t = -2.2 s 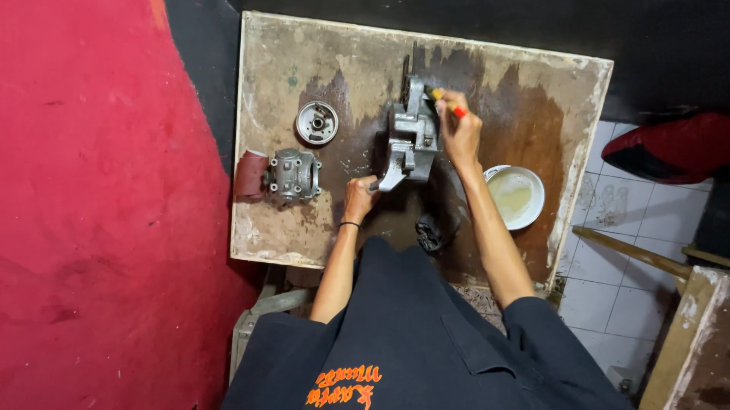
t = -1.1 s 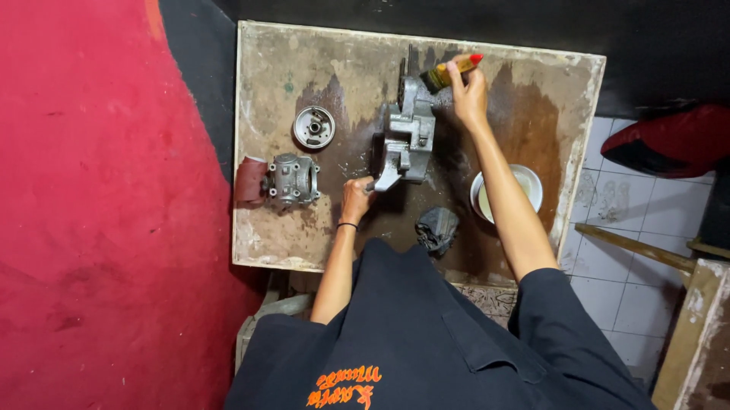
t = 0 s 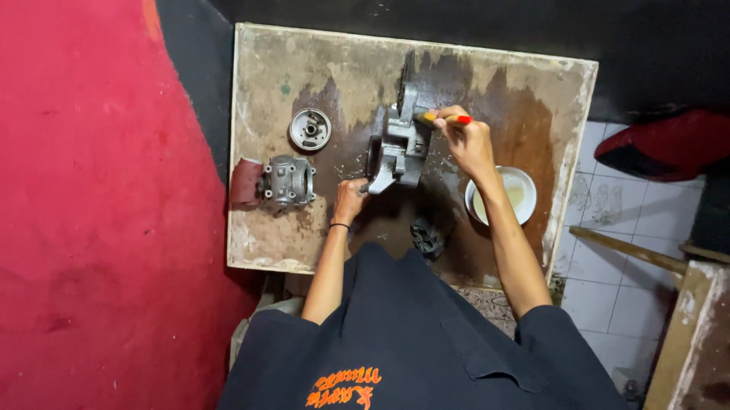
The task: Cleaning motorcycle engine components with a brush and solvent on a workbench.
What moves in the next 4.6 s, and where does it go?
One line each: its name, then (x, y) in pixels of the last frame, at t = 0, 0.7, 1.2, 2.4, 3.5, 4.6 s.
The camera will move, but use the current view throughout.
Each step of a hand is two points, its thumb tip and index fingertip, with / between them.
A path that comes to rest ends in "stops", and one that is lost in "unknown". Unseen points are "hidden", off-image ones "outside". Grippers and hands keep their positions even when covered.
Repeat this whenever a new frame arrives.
yellow paintbrush with red tip: (439, 118) (455, 162) (417, 97) (438, 50) (434, 76) (437, 175)
right hand: (437, 121)/(439, 122) (457, 162)/(453, 160) (417, 86)/(417, 88) (433, 43)/(435, 45) (442, 72)/(439, 75) (447, 183)/(443, 169)

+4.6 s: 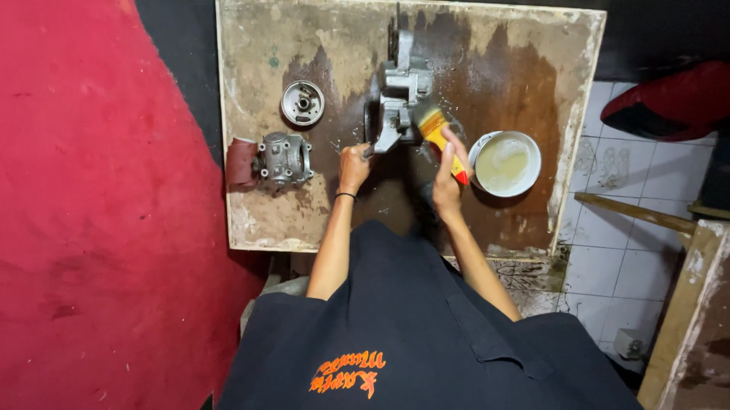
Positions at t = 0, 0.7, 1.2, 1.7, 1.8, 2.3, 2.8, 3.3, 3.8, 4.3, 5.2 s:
yellow paintbrush with red tip: (441, 141) (401, 168) (426, 173) (441, 161) (438, 139) (528, 173) (518, 167) (503, 160) (488, 134) (463, 144) (486, 142)
white bowl of solvent: (505, 164) (505, 164) (505, 164) (505, 164) (505, 164) (505, 164) (506, 160) (505, 159) (490, 139) (471, 126) (442, 136)
right hand: (452, 149)/(448, 134) (409, 176)/(404, 161) (434, 178)/(429, 165) (446, 168)/(445, 152) (445, 155)/(447, 136) (535, 169)/(536, 165) (526, 162)/(518, 161) (518, 158)/(510, 156) (501, 132)/(494, 127) (461, 141)/(458, 138) (486, 137)/(489, 135)

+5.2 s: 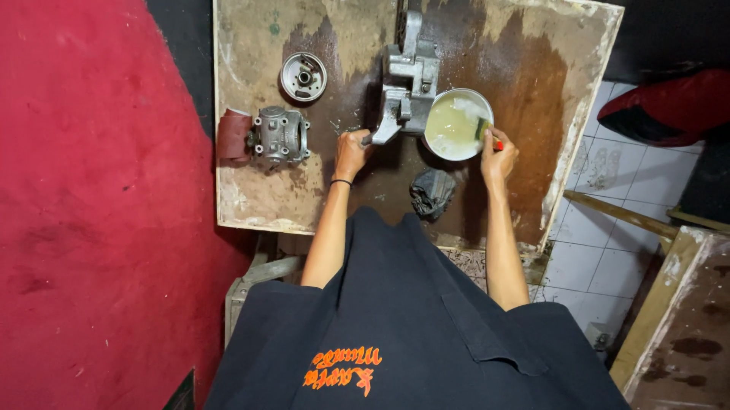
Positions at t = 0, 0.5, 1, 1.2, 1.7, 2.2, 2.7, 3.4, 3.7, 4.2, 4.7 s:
yellow paintbrush with red tip: (488, 136) (500, 120) (401, 104) (389, 80) (384, 151) (460, 109) (437, 76) (460, 131) (446, 151) (455, 135) (464, 113)
right hand: (488, 130)/(491, 128) (508, 117)/(505, 113) (396, 114)/(399, 98) (379, 90)/(389, 80) (385, 176)/(382, 156) (460, 105)/(461, 101) (439, 70)/(439, 73) (466, 139)/(465, 130) (463, 155)/(455, 151) (480, 133)/(469, 132) (485, 110)/(467, 111)

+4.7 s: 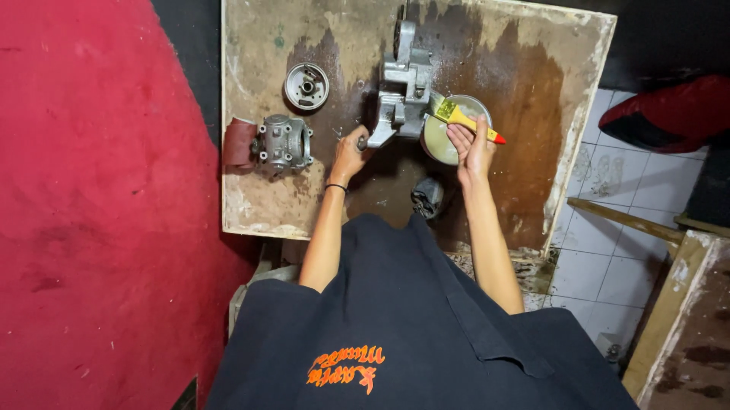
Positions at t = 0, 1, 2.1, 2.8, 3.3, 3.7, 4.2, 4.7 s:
yellow paintbrush with red tip: (463, 118) (459, 116) (433, 90) (430, 92) (480, 92) (464, 112) (452, 101) (451, 108)
silver engine crankcase: (404, 85) (403, 87) (388, 82) (390, 80) (400, 90) (395, 95) (398, 105) (400, 112)
left hand: (374, 146)/(366, 137) (408, 94)/(393, 82) (384, 69)/(378, 75) (368, 55)/(361, 77) (372, 84)/(375, 81) (365, 91)/(372, 94) (381, 94)/(383, 107) (386, 84)/(387, 81)
right hand: (483, 115)/(466, 116) (482, 116)/(469, 115) (452, 88)/(435, 85) (445, 96)/(430, 89) (506, 103)/(494, 94) (498, 118)/(479, 115) (475, 91)/(461, 96) (467, 103)/(462, 106)

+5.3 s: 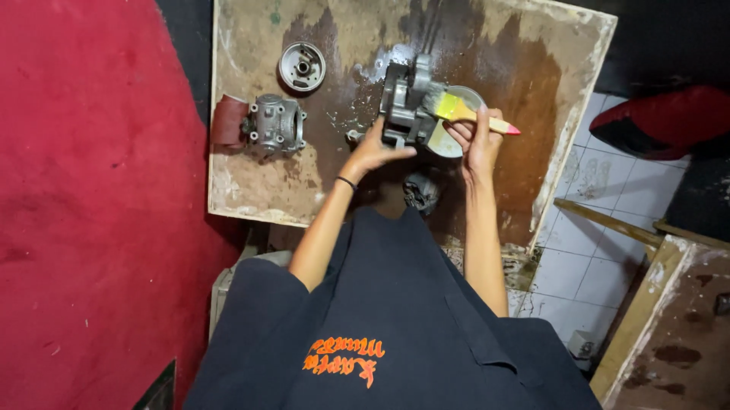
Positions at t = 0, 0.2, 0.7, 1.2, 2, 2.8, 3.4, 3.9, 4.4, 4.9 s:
yellow paintbrush with red tip: (468, 113) (469, 113) (468, 90) (468, 103) (440, 112) (445, 136) (442, 95) (367, 127) (372, 44) (371, 71)
silver engine crankcase: (408, 104) (406, 104) (396, 94) (398, 106) (381, 108) (385, 112) (386, 113) (393, 104) (393, 119) (385, 124)
left hand: (412, 152)/(398, 109) (428, 147)/(390, 101) (418, 106)/(406, 87) (394, 129)/(403, 111) (407, 120)/(395, 100) (394, 121)/(390, 112) (395, 124)/(392, 113) (375, 126)/(372, 108) (404, 128)/(399, 116) (393, 129)/(392, 114)
right hand: (485, 107)/(478, 112) (487, 108)/(481, 115) (483, 85)/(478, 91) (485, 97)/(478, 101) (453, 106)/(449, 114) (444, 134)/(447, 136) (436, 101)/(444, 90) (363, 141)/(355, 127) (376, 44)/(383, 34) (376, 75)/(378, 66)

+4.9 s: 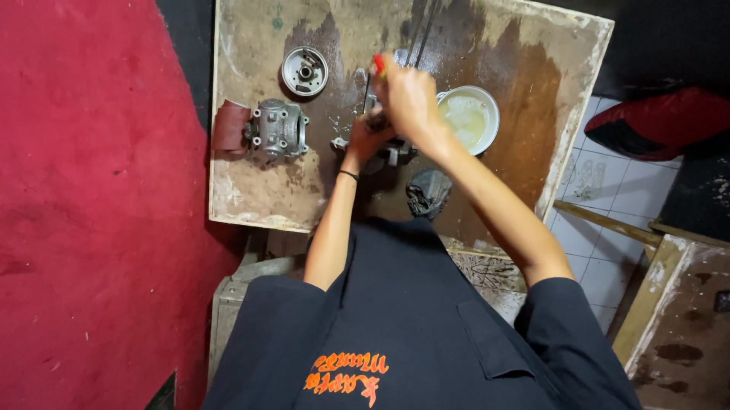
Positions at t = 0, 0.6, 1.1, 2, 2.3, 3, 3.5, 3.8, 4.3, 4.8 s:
yellow paintbrush with red tip: (380, 68) (436, 128) (464, 83) (453, 135) (471, 113) (474, 73) (461, 103) (463, 100) (454, 111) (494, 131)
silver engine crankcase: (390, 123) (393, 110) (398, 114) (401, 112) (402, 116) (399, 117) (402, 114) (400, 116) stops
left hand: (397, 128)/(397, 113) (399, 124)/(396, 113) (400, 126)/(398, 115) (424, 90)/(398, 69) (423, 96)/(399, 73) (418, 97)/(403, 74) (420, 103)/(404, 76) (415, 123)/(399, 89) (405, 117)/(400, 85) (411, 124)/(392, 79)
right hand: (385, 72)/(387, 64) (426, 143)/(427, 133) (483, 77)/(472, 80) (475, 132)/(463, 136) (493, 111)/(481, 111) (485, 53)/(476, 63) (473, 93)/(464, 96) (466, 99)/(463, 90) (471, 107)/(463, 108) (509, 118)/(497, 122)

